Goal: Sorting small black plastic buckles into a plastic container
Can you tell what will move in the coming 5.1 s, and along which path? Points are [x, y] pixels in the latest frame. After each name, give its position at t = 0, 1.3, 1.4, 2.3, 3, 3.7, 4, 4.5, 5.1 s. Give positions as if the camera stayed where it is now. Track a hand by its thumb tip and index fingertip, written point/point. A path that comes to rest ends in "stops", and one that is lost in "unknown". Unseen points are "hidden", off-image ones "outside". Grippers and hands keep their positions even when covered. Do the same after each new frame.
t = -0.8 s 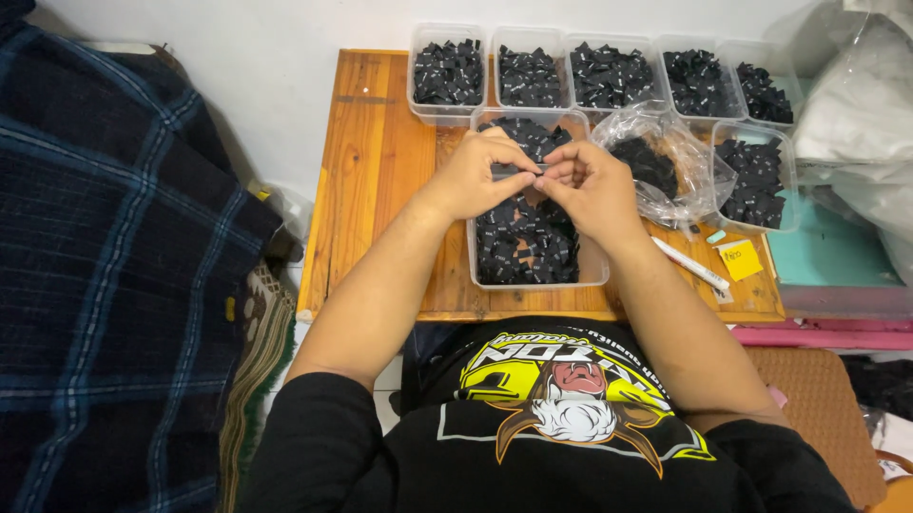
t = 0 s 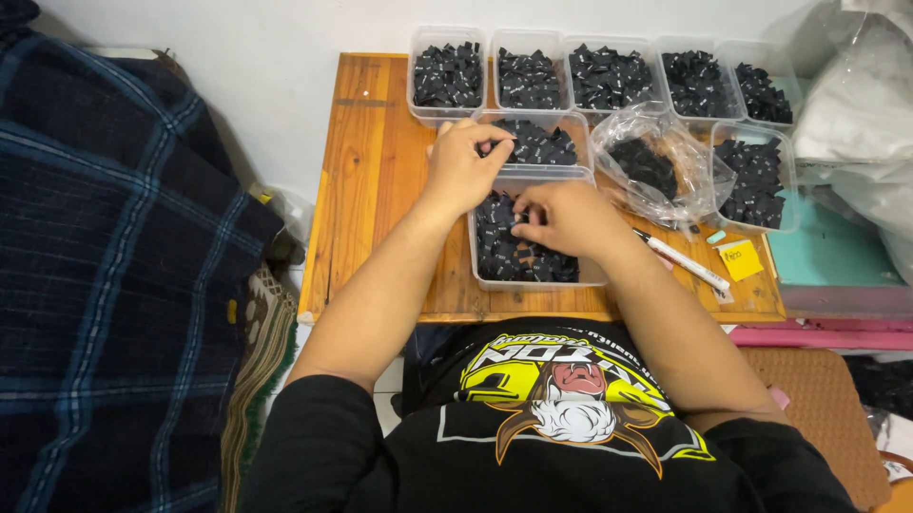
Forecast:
small stack of black pieces: [486, 147] [489, 148] [489, 152] [502, 172] [495, 167] [498, 169] [495, 169] [488, 149] [490, 150]
small black piece with white marking: hidden hidden [518, 230] [534, 179] [538, 171] [546, 167] [553, 168] hidden hidden
left hand: [512, 146]/[512, 144] [511, 148]/[520, 135] [515, 146]/[524, 140] [532, 186]/[533, 168] [528, 176]/[533, 159] [528, 183]/[535, 162] [524, 175]/[535, 158] [511, 147]/[517, 147] [510, 150]/[529, 130]
right hand: [518, 232]/[518, 213] [523, 245]/[523, 239] [522, 228]/[524, 225] [535, 195]/[540, 169] [542, 184]/[539, 180] [548, 175]/[546, 172] [551, 177]/[548, 182] [519, 215]/[532, 212] [521, 217]/[524, 206]

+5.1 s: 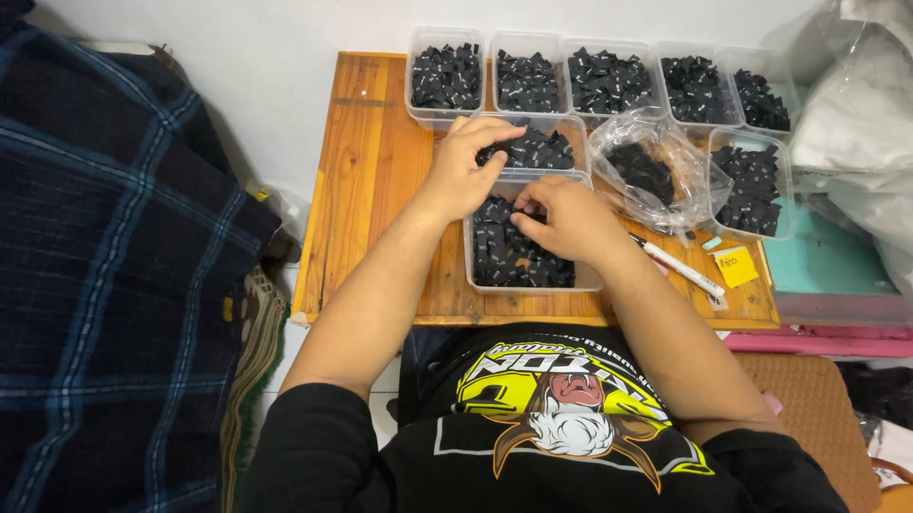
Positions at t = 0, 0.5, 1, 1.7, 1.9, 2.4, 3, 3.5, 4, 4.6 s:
small stack of black pieces: [486, 154] [487, 157] [487, 158] [485, 159] [486, 157] [469, 153] [440, 149] [486, 156] stops
left hand: [506, 155]/[526, 135] [507, 161]/[527, 135] [509, 164]/[528, 130] [509, 155]/[525, 135] [513, 155]/[521, 145] [498, 158]/[497, 142] [468, 148]/[471, 144] [516, 161]/[521, 133] [519, 166]/[518, 143] [513, 156]/[517, 152]
right hand: [516, 221]/[520, 210] [514, 241]/[509, 206] [518, 230]/[520, 221] [521, 216]/[520, 212] [521, 219]/[521, 213] [504, 223]/[510, 216] [482, 226]/[490, 217] [515, 216]/[523, 209] [528, 196]/[531, 192] [518, 252]/[517, 231]

